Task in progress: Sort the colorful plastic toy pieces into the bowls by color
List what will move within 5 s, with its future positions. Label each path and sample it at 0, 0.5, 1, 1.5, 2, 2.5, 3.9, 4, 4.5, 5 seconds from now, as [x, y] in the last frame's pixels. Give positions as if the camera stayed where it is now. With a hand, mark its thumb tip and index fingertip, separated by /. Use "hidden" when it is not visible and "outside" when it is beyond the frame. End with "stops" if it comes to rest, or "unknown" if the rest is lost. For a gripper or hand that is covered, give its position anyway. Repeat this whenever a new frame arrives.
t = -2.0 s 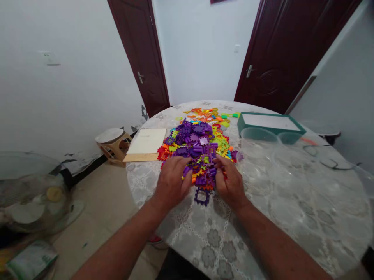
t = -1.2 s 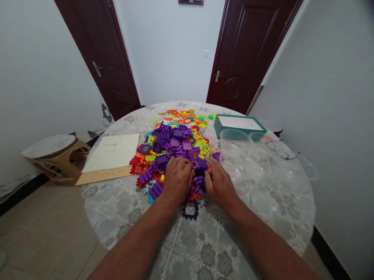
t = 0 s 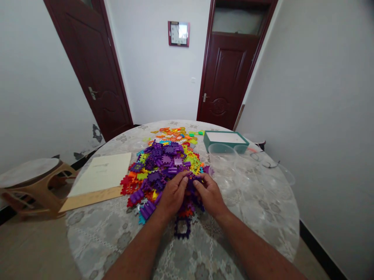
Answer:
purple gear pieces: [193, 181] [213, 158] hidden hidden hidden hidden hidden hidden hidden hidden
bunch of purple ridged pieces: hidden hidden hidden hidden [194, 191] [195, 189] [195, 181] [194, 181] [193, 180] [191, 181]
left hand: [187, 178]/[192, 173] [188, 187]/[190, 180] [184, 185]/[188, 181] [181, 182]/[185, 180] [184, 186]/[189, 180] [189, 192]/[196, 187] [188, 184]/[191, 177] [189, 181]/[189, 177] [195, 183]/[191, 175] [194, 182]/[189, 172]
right hand: [195, 180]/[195, 179] [214, 157]/[210, 153] unknown

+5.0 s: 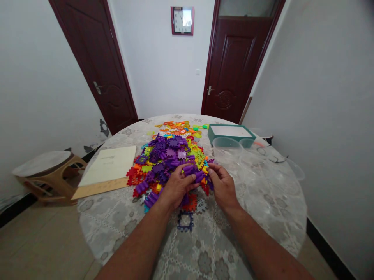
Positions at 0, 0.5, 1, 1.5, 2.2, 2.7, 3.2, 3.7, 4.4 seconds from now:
bunch of purple ridged pieces: [195, 173] [201, 179] [199, 175] [201, 178] [217, 143] [218, 131] hidden hidden hidden
left hand: [198, 175]/[193, 165] [208, 186]/[202, 170] [204, 185]/[198, 164] [203, 188]/[198, 163] [191, 171]/[189, 159] [186, 173]/[192, 167] [187, 178]/[191, 172] [185, 178]/[190, 174] [167, 164]/[174, 161]
right hand: [209, 169]/[207, 165] [210, 173]/[206, 167] [200, 179]/[203, 167] [197, 183]/[198, 169] [213, 143]/[215, 139] [218, 125]/[222, 121] [203, 161]/[199, 157] [196, 189]/[192, 183] [187, 205]/[183, 196]

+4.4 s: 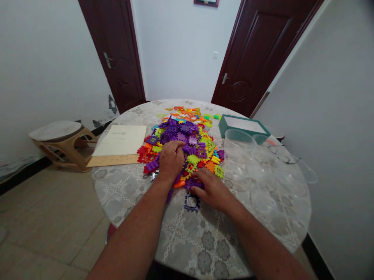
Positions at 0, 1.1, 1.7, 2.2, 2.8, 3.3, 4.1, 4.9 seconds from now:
small stack of purple pieces: [195, 184] [202, 170] [201, 157] [207, 162] [235, 130] [231, 131] [244, 121] hidden
left hand: [179, 147]/[185, 145] [189, 150]/[195, 149] [199, 157]/[202, 152] [208, 164]/[207, 158] [194, 151]/[196, 150] [197, 154]/[201, 155] [200, 157]/[203, 157] [205, 162]/[207, 162]
right hand: [194, 187]/[191, 179] [202, 168]/[201, 168] [207, 164]/[205, 159] [210, 159]/[204, 156] [230, 131]/[232, 131] [227, 127]/[229, 129] [246, 120]/[245, 115] [264, 147]/[257, 143]

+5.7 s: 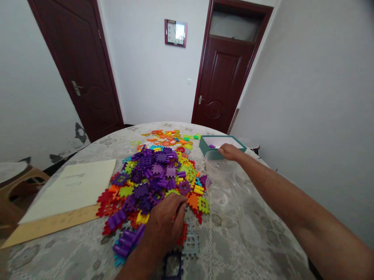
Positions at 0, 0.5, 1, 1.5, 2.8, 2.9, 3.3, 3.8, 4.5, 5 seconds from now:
left hand: [183, 205]/[188, 204] [180, 202]/[186, 201] [181, 203]/[187, 203] [181, 203]/[186, 202] [175, 196]/[179, 194] [172, 195]/[176, 192] [170, 194]/[175, 191] [186, 210]/[190, 206] outside [176, 279]/[177, 278]
right hand: [217, 150]/[219, 152] [215, 150]/[212, 151] [218, 149]/[220, 152] [215, 150]/[215, 149] [246, 168]/[241, 165] [236, 179]/[229, 176] [202, 219]/[196, 203] [205, 218]/[200, 212] [190, 227]/[184, 220] [195, 220]/[188, 215]

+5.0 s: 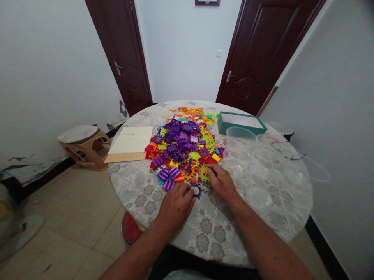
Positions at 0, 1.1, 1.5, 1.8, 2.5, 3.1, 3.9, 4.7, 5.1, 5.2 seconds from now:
lime green gear pieces: [204, 173] [204, 173] [204, 173] [204, 173] [205, 168] [200, 168] [203, 169] [278, 138] [266, 145] [266, 145]
left hand: [192, 198]/[193, 197] [194, 162]/[196, 155] [192, 158]/[194, 158] [194, 158]/[196, 154] [189, 149]/[193, 146] [193, 167]/[199, 163] [199, 165]/[206, 160] [201, 169]/[205, 165] stops
right hand: [209, 170]/[204, 167] [208, 171]/[204, 169] [209, 170]/[204, 167] [207, 170]/[203, 166] [211, 167]/[208, 165] [206, 171]/[203, 163] [201, 172]/[200, 159] [280, 140]/[281, 130] [284, 154]/[276, 151] [283, 155]/[275, 152]

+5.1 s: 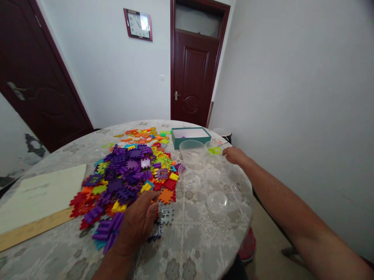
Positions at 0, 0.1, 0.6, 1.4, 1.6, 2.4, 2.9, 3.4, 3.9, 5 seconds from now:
gray square toy piece: [165, 214] [165, 214] [165, 214] [165, 214] [165, 214] [166, 215] [174, 208] [174, 205] [169, 211] hidden
eyeglasses: hidden hidden [229, 150] [235, 156] stops
left hand: [155, 203]/[161, 197] [156, 203]/[162, 197] [157, 202]/[162, 200] [152, 201]/[158, 199] [133, 199]/[143, 194] [100, 267]/[105, 256] [167, 218]/[168, 215] [165, 207]/[166, 207] [157, 207]/[163, 206] [110, 235]/[118, 227]
right hand: [227, 155]/[222, 154] [227, 156]/[222, 155] [228, 155]/[227, 150] [233, 163]/[229, 157] [233, 162]/[230, 156] [173, 217]/[169, 215] [179, 202]/[175, 202] [181, 197]/[176, 197] [174, 206]/[168, 201] [198, 176]/[193, 170]

